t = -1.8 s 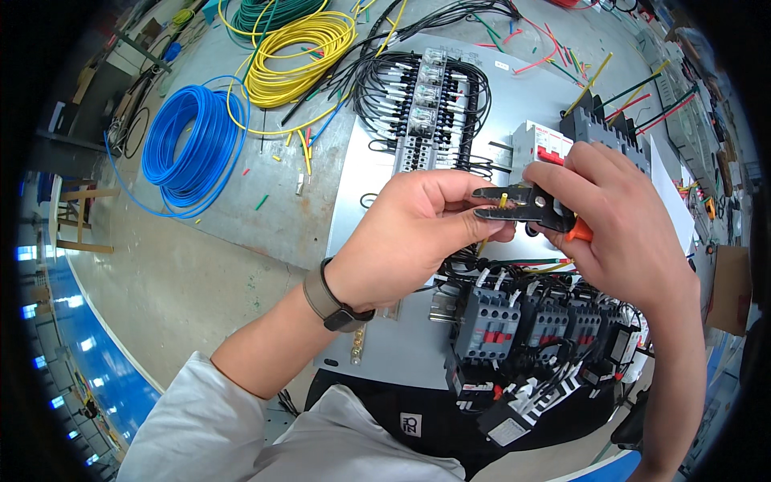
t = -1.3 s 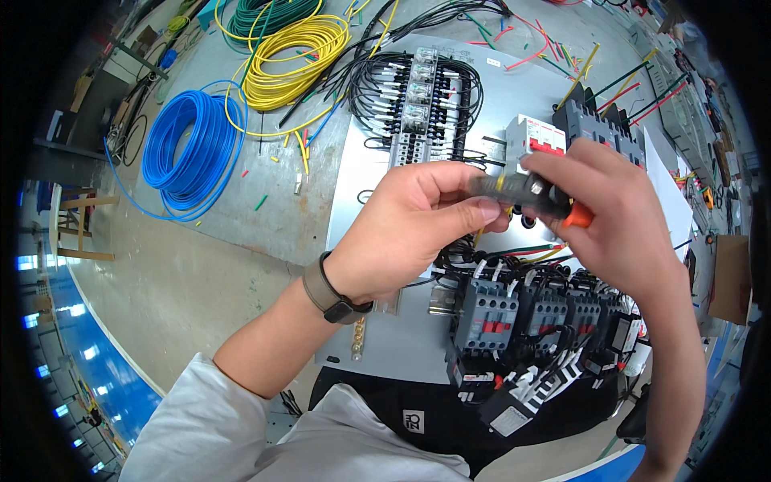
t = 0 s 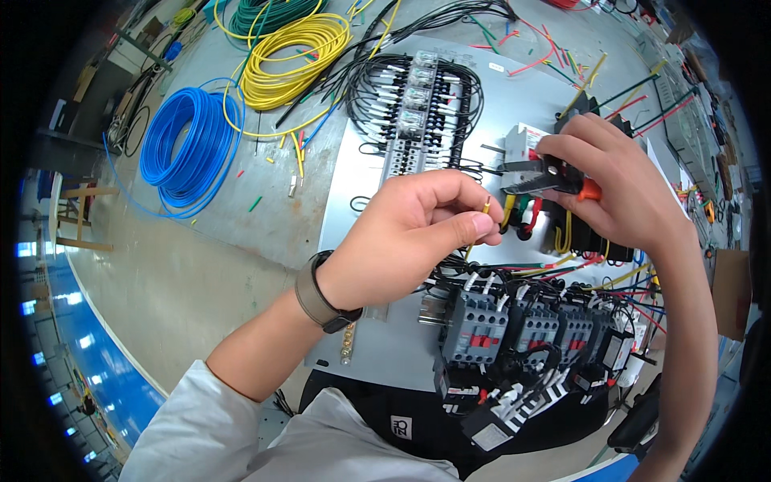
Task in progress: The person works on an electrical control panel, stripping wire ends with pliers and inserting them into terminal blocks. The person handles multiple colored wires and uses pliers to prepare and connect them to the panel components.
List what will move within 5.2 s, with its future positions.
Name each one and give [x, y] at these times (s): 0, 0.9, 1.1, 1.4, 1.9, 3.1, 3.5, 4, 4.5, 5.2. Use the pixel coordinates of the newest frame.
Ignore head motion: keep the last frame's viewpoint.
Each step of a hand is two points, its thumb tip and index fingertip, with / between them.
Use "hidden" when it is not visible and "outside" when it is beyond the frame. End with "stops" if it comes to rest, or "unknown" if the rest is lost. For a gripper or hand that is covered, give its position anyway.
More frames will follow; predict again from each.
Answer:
orange-handled wire stripping pliers: [557, 176] [534, 201] [532, 201] [533, 202] [531, 199] [554, 204] [547, 204] stops
short yellow wire: [483, 214] [470, 246] [468, 247] [469, 247] [469, 246] [465, 212] stops
left hand: [485, 225]/[494, 218] [487, 221]/[497, 210] [489, 221]/[498, 210] [490, 222]/[499, 211] [490, 221]/[499, 210] [504, 222]/[516, 216] stops
right hand: [562, 193]/[553, 150] [547, 221]/[533, 173] [542, 222]/[530, 174] [539, 225]/[529, 178] [553, 206]/[536, 170] [568, 223]/[552, 175] [561, 227]/[545, 176] [563, 226]/[547, 177] [567, 220]/[550, 174] [574, 210]/[552, 171]

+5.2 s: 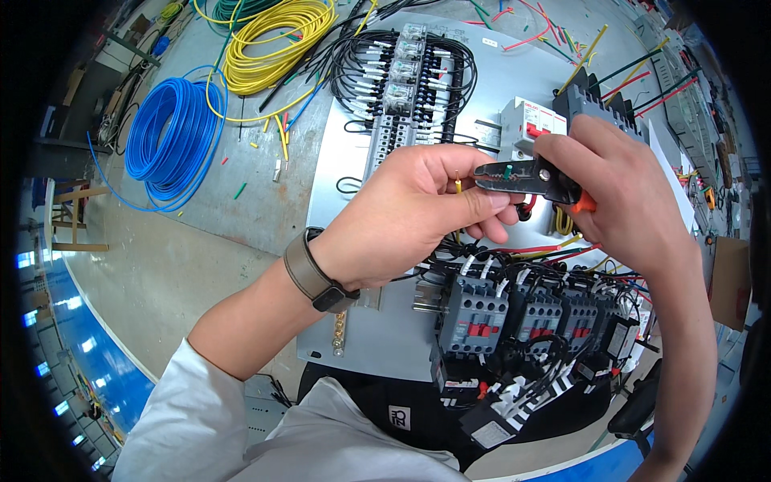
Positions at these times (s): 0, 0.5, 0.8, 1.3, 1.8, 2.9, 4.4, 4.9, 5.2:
orange-handled wire stripping pliers: [546, 180] [592, 119] [601, 178] [574, 203] [564, 199] [562, 192] [607, 315] [583, 264] [582, 260]
short yellow wire: [459, 188] [482, 200] [500, 240] [474, 197] [480, 195] [477, 193] [499, 250] stops
short green wire: [506, 175] [515, 206] [500, 235] [478, 196] [482, 195] [481, 192] [516, 250] stops
short red wire: hidden [526, 248] [542, 242] [524, 193] [529, 192] [528, 182] [527, 248] stops
short yellow wire: hidden [556, 245] [556, 245] [556, 245] [556, 245] [556, 245] [554, 238] [554, 226] [555, 224]
left hand: [503, 198]/[517, 196] [513, 222]/[522, 216] [529, 263]/[529, 247] [521, 210]/[527, 203] [525, 214]/[534, 202] [526, 209]/[536, 197] [556, 247]/[557, 250] [555, 241]/[558, 236] [561, 242]/[563, 237]
right hand: [576, 190]/[552, 148] [587, 148]/[588, 112] [596, 201]/[598, 161] [597, 219]/[582, 174] [600, 220]/[574, 173] [602, 213]/[578, 170] [614, 348]/[627, 304] [595, 308]/[609, 253] [593, 303]/[607, 245]

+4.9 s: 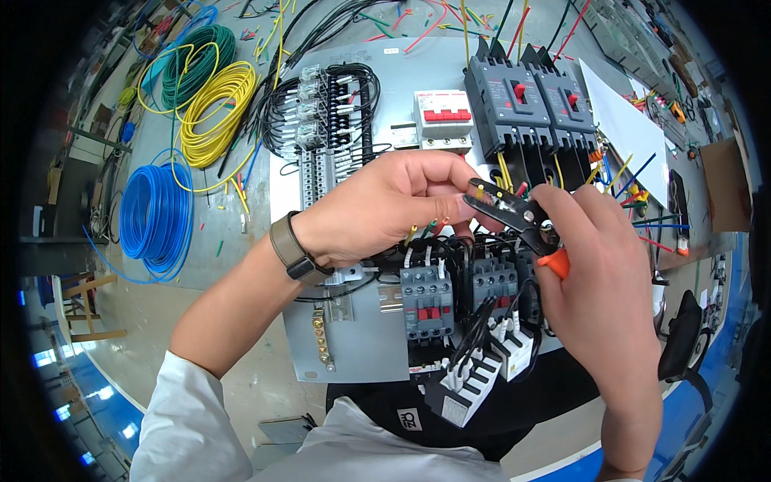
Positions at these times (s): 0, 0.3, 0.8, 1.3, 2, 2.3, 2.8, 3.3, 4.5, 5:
orange-handled wire stripping pliers: [525, 222] [523, 217] [516, 209] [510, 208] [523, 211] [619, 118] [577, 226] [544, 210] [541, 201] [537, 197]
short yellow wire: [478, 195] [478, 193] [478, 189] [476, 188] [475, 193] [474, 205] [470, 213] stops
short red wire: [520, 190] [520, 190] [520, 190] hidden hidden hidden [511, 193] [513, 179] [515, 175] [516, 173]
left hand: [475, 208]/[487, 203] [479, 208]/[492, 202] [476, 202]/[489, 199] [473, 199]/[486, 199] [471, 196]/[486, 197] [464, 193]/[479, 202] [503, 194]/[511, 200] [502, 190]/[510, 189] stops
right hand: [559, 261]/[547, 200] [555, 257]/[540, 193] [550, 252]/[540, 190] [546, 251]/[536, 193] [535, 232]/[532, 188] [579, 151]/[590, 107] [584, 253]/[593, 207] [564, 247]/[567, 186] [557, 235]/[562, 184] [566, 231]/[561, 178]

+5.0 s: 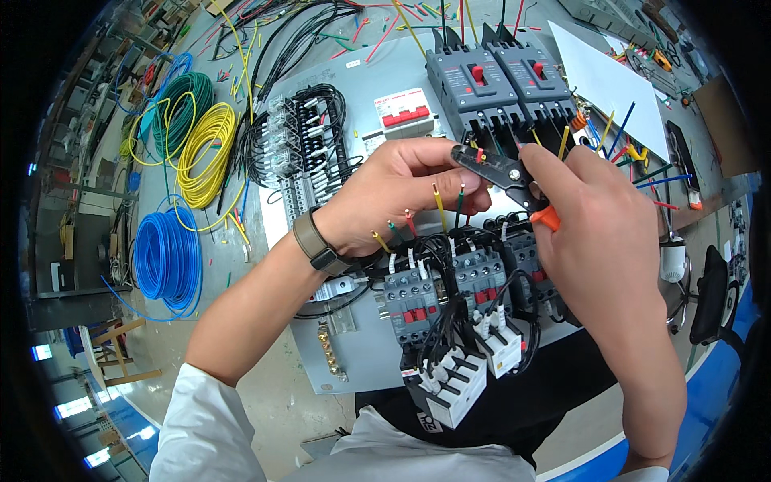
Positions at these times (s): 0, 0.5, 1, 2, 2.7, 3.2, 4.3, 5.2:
orange-handled wire stripping pliers: [513, 180] [520, 186] [693, 211] [649, 274] [656, 264] [652, 283] [661, 286] [550, 116]
short red wire: [479, 159] [488, 161] [480, 195] [480, 200] [480, 200] [480, 200] [480, 211] [494, 198]
short yellow wire: [564, 142] [564, 142] [564, 142] [567, 168] [554, 163] [560, 165] [560, 165] hidden
left hand: [471, 178]/[484, 176] [475, 183]/[490, 178] [461, 148]/[483, 165] [557, 175]/[560, 187] [547, 147]/[557, 163] [481, 149]/[495, 153] [460, 187]/[466, 191] [497, 174]/[491, 176]
right hand: [553, 208]/[534, 154] [540, 202]/[543, 151] [663, 219]/[677, 163] [628, 288]/[647, 242] [640, 280]/[658, 237] [637, 300]/[655, 255] [639, 286]/[661, 250] [555, 152]/[548, 104]

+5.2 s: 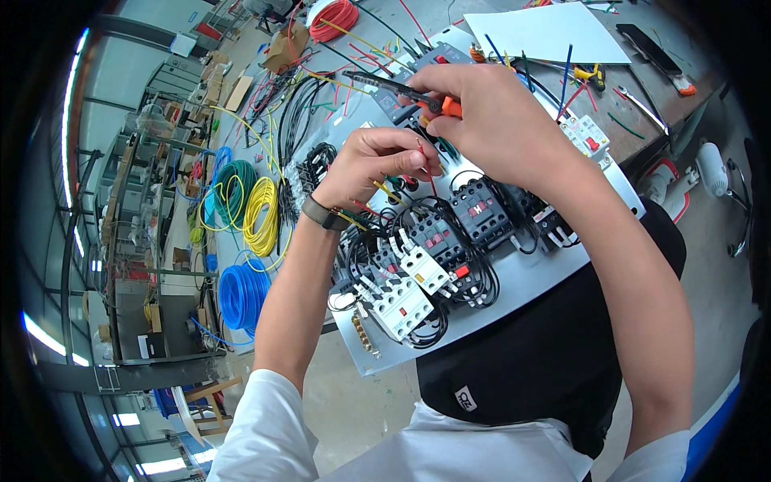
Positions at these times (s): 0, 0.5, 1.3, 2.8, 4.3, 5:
orange-handled wire stripping pliers: [422, 96] [420, 103] [429, 103] [515, 124] [556, 88] [572, 92]
short red wire: [429, 172] [427, 164] [416, 163] [395, 174] stops
short yellow wire: hidden hidden [426, 134] [490, 119] [482, 111] hidden
left hand: [422, 155]/[430, 159] [428, 160]/[435, 158] [413, 136]/[431, 142] [478, 131]/[498, 127] [468, 126]/[476, 116] [490, 134]/[496, 105]
right hand: [441, 117]/[417, 89] [433, 133]/[416, 102] [438, 133]/[419, 102] [531, 146]/[514, 99] [534, 104]/[528, 69] [547, 118]/[537, 87]

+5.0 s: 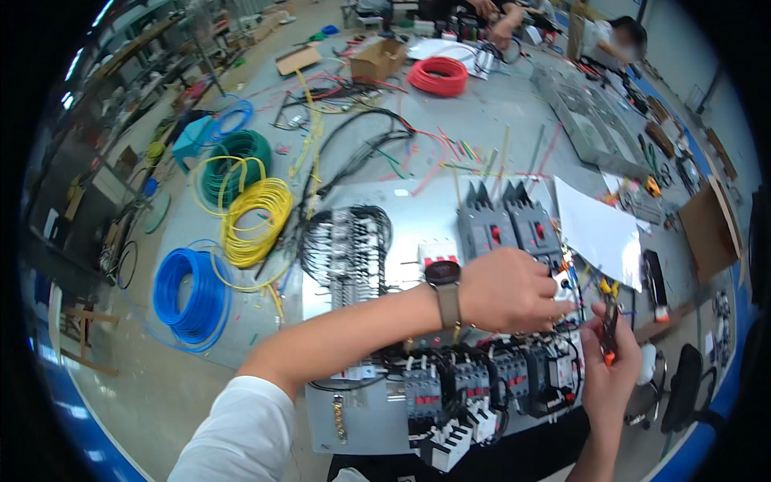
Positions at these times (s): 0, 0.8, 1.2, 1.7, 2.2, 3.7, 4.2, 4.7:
orange-handled wire stripping pliers: [610, 328] [585, 305] [593, 307] [579, 336] [567, 320] [600, 303] [587, 294] [594, 299]
left hand: [542, 321]/[561, 306] [537, 323]/[536, 312] [547, 322]/[535, 318] [541, 319]/[546, 315] [539, 321]/[549, 316] [546, 312]/[549, 311] [544, 320]/[541, 315] [548, 319]/[547, 314]
right hand: [583, 333]/[591, 307] [566, 311]/[574, 291] [569, 310]/[575, 292] [573, 349]/[586, 318] [567, 342]/[580, 305] [577, 312]/[583, 296] [567, 307]/[572, 289] [568, 309]/[576, 286]

